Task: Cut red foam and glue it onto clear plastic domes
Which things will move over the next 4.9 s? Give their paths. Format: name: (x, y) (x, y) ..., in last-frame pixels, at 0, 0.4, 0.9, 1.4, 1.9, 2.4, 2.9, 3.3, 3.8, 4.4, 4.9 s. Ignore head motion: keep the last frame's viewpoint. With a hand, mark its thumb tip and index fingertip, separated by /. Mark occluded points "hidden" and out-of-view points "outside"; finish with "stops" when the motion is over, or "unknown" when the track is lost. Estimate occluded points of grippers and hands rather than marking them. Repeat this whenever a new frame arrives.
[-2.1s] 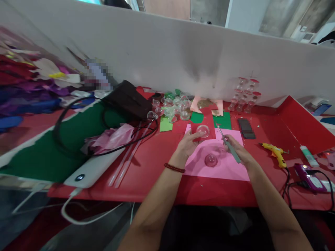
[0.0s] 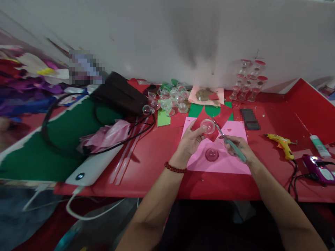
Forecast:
left hand: (207, 127)/(198, 118) (204, 125)/(196, 118) (204, 125)/(198, 123) (207, 128)/(201, 126) (208, 130)/(204, 127) (209, 130)/(206, 125) (206, 127)/(200, 124) (203, 125)/(198, 122) (197, 120)/(194, 124) (207, 128)/(204, 127) (210, 129)/(207, 128)
right hand: (224, 144)/(220, 138) (221, 148)/(218, 139) (221, 147)/(217, 139) (223, 145)/(218, 139) (224, 144)/(219, 138) (223, 145)/(218, 140) (221, 146)/(216, 140) (220, 147)/(216, 140) (219, 148)/(215, 140) (221, 145)/(217, 139) (222, 145)/(219, 139)

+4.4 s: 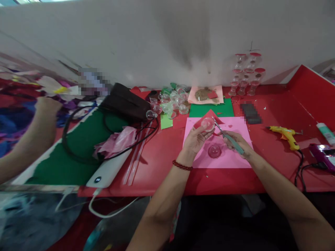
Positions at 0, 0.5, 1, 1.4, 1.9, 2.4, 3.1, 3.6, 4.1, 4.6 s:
left hand: (206, 126)/(204, 125) (210, 126)/(207, 125) (209, 127)/(207, 125) (207, 125)/(205, 124) (207, 124)/(205, 124) (206, 124)/(202, 122) (203, 122)/(199, 121) (200, 120)/(194, 121) (202, 119)/(199, 120) (204, 121)/(202, 121)

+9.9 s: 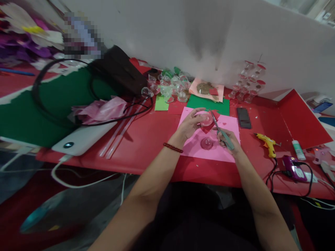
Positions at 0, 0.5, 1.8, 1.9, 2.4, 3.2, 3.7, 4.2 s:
grey-green handled scissors: (223, 133) (222, 133) (219, 134) (219, 134) (220, 135) (224, 127) (222, 130) (223, 141)
clear plastic double-dome piece: (205, 120) (205, 119) (200, 118) (200, 118) (199, 119) (199, 119) (201, 124) (209, 130)
left hand: (206, 118)/(204, 110) (205, 118)/(202, 108) (199, 117)/(199, 106) (199, 118)/(199, 106) (199, 120)/(199, 106) (195, 110)/(199, 108) (199, 114)/(205, 116) (208, 116)/(213, 127)
right hand: (217, 134)/(213, 130) (216, 134)/(213, 130) (214, 135)/(211, 132) (215, 135)/(211, 132) (215, 138)/(212, 133) (224, 133)/(225, 127) (224, 137)/(224, 133) (220, 130)/(218, 122)

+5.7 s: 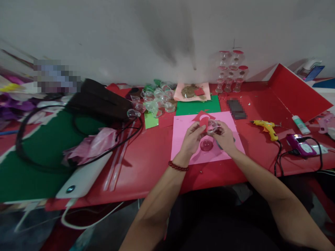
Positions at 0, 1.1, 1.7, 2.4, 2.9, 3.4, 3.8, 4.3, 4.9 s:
left hand: (206, 126)/(204, 126) (209, 128)/(206, 130) (213, 134)/(211, 125) (209, 133)/(210, 120) (210, 134)/(211, 120) stops
right hand: (208, 131)/(210, 122) (211, 130)/(210, 134) (214, 129)/(214, 134) (212, 132)/(210, 134) (213, 132)/(211, 135) (211, 132)/(212, 135) (214, 131)/(214, 135) (213, 129)/(214, 132) (213, 126)/(217, 131)

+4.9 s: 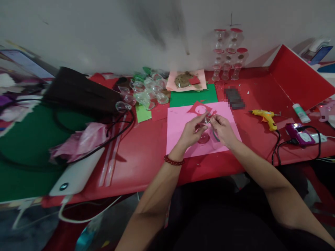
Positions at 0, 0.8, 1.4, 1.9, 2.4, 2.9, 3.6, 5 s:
clear plastic double-dome piece: (206, 121) (197, 115) (203, 120) (204, 122) stops
left hand: (208, 127)/(209, 112) (200, 119)/(195, 107) (206, 124)/(203, 111) (205, 124)/(206, 111) (205, 126)/(208, 112) (206, 126)/(208, 113) (208, 126)/(209, 114) (204, 125)/(209, 113)
right hand: (209, 117)/(213, 123) (216, 112)/(220, 119) (208, 122)/(204, 122) (208, 123)/(205, 123) (209, 124)/(208, 127) (210, 124)/(208, 126) (208, 121)/(207, 123) (207, 122)/(207, 125)

